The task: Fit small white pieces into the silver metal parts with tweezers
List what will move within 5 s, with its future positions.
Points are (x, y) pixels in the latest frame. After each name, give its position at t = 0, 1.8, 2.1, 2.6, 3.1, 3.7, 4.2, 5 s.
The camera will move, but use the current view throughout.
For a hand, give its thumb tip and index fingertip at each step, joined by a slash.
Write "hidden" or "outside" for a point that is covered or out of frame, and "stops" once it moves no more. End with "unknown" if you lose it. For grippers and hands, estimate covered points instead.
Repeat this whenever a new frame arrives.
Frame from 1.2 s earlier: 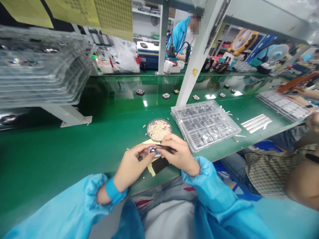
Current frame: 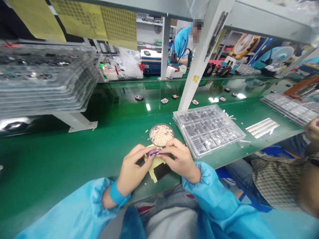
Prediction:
black tweezers: (165, 155) (178, 140) (175, 152) (179, 152) (176, 152) (175, 153) (172, 145) (214, 150)
purple-rimmed silver casing: (154, 153) hidden (105, 116) stops
purple-rimmed silver casing: (139, 98) (135, 100) (147, 148) (151, 154) (150, 154) (152, 158) (152, 158) (159, 156)
left hand: (153, 155)/(157, 148) (142, 108)/(137, 103) (155, 142)/(153, 142) (158, 152)/(156, 147) (157, 153)/(155, 148) (159, 154)/(158, 150) (158, 155)/(157, 150) (159, 154)/(153, 145)
right hand: (160, 156)/(158, 153) (172, 143)/(171, 147) (170, 156)/(170, 157) (170, 155)/(169, 154) (167, 156)/(167, 154) (163, 156)/(164, 152) (165, 146)/(167, 146) (211, 147)/(202, 157)

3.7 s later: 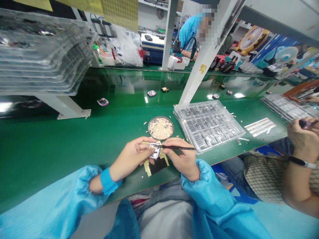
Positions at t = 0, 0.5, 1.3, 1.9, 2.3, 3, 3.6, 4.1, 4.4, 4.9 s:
black tweezers: (175, 147) (173, 139) (218, 146) (203, 148) (187, 142) hidden hidden hidden hidden hidden
purple-rimmed silver casing: (155, 151) (154, 151) (153, 148) (156, 151) (152, 152) (158, 154) (150, 161) (146, 164) (142, 157) (141, 156)
left hand: (159, 147)/(157, 143) (158, 148)/(156, 143) (159, 148)/(151, 138) (159, 149)/(154, 144) (157, 149)/(153, 144) (157, 148)/(151, 147) (156, 150)/(153, 148) (154, 151)/(151, 148) (150, 145)/(149, 144) (151, 144)/(148, 144)
right hand: (163, 150)/(164, 145) (166, 139)/(167, 139) (216, 143)/(205, 152) (203, 144)/(196, 148) (182, 143)/(179, 146) (205, 150)/(207, 146) unknown

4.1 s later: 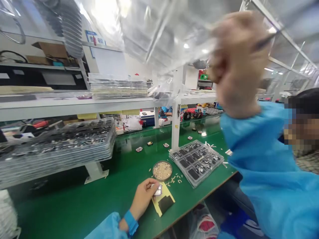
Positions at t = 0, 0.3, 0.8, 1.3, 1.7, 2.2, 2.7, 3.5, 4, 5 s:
black tweezers: (277, 32) (138, 69) (142, 72) (157, 103) (176, 149) (175, 162) (172, 178) stops
clear plastic tray: (159, 33) (113, 67) (118, 76) (123, 89) (128, 99) (132, 110) hidden hidden hidden hidden
small circuit board: hidden hidden hidden hidden (178, 155) (177, 167) (162, 189) (161, 189) (160, 187) (162, 189)
left hand: (161, 183)/(159, 185) (158, 180)/(157, 183) (158, 179)/(157, 183) (158, 179)/(157, 181) (162, 182)/(160, 180) (158, 178)/(161, 180) (162, 186)/(161, 177) stops
right hand: (228, 28)/(212, 39) (139, 73)/(139, 72) (145, 78)/(147, 78) (161, 126)/(165, 127) (177, 157)/(180, 155) (173, 166)/(175, 165) (164, 182)/(167, 188) (163, 182)/(167, 186) (162, 183)/(164, 178) (162, 182)/(164, 178)

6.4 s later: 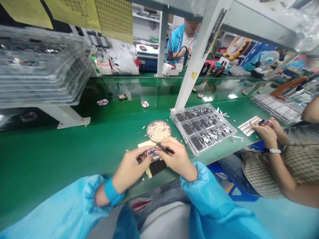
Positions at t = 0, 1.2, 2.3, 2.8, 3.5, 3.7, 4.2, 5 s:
black tweezers: (164, 148) (158, 150) (173, 133) (176, 137) (175, 144) stops
purple-rimmed silver casing: (153, 155) (147, 150) (114, 104) stops
purple-rimmed silver casing: (102, 102) (102, 102) (87, 102) (106, 103) (149, 141) (149, 141) (150, 141) (153, 145)
small circuit board: (153, 155) hidden (114, 104) stops
left hand: (153, 154)/(157, 147) (148, 152)/(154, 142) (109, 106)/(106, 100) (114, 108)/(108, 103) (155, 149)/(157, 142) stops
right hand: (157, 152)/(158, 150) (155, 151)/(150, 149) (168, 134)/(167, 140) (169, 138)/(168, 139) (167, 147)/(166, 143) (165, 148)/(165, 144) (165, 148)/(165, 144) (166, 145)/(166, 144)

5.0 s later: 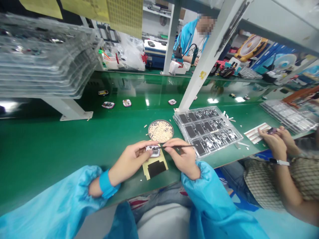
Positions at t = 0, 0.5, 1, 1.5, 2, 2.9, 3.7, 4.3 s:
black tweezers: (175, 147) (210, 126) (204, 110) (181, 147) (168, 147) (169, 146) (165, 146) (163, 145)
small circuit board: hidden hidden (200, 113) (166, 152) (153, 149) (153, 149) (153, 153) (152, 152)
left hand: (154, 151)/(158, 144) (151, 153)/(153, 146) (155, 151)/(153, 143) (149, 143)/(154, 143) (152, 154)/(155, 141) stops
right hand: (166, 148)/(167, 146) (203, 122)/(197, 129) (199, 115)/(203, 115) (170, 153)/(170, 153) (157, 151)/(158, 156) (157, 150)/(161, 151) (150, 152)/(154, 152) (149, 153)/(153, 150)

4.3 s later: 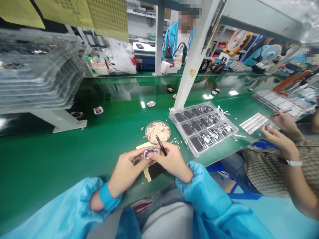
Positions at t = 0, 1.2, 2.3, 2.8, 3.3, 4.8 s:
black tweezers: (161, 146) (167, 136) (160, 146) (174, 140) (176, 143) (172, 148)
purple-rimmed silver casing: (152, 153) (148, 153) (144, 154) (109, 105) (103, 108) (103, 108)
purple-rimmed silver casing: (98, 110) (98, 110) (98, 110) hidden hidden (149, 154)
small circuit board: (152, 153) (148, 153) (144, 154) (109, 105) (103, 107) (103, 107)
left hand: (153, 156)/(155, 147) (151, 153)/(153, 146) (147, 153)/(150, 150) (114, 105)/(111, 103) (109, 100)/(106, 98) (153, 153)/(156, 149)
right hand: (148, 155)/(153, 152) (161, 139)/(159, 140) (148, 152)/(148, 150) (170, 142)/(166, 145) (172, 142)/(169, 148) (164, 153)/(164, 154)

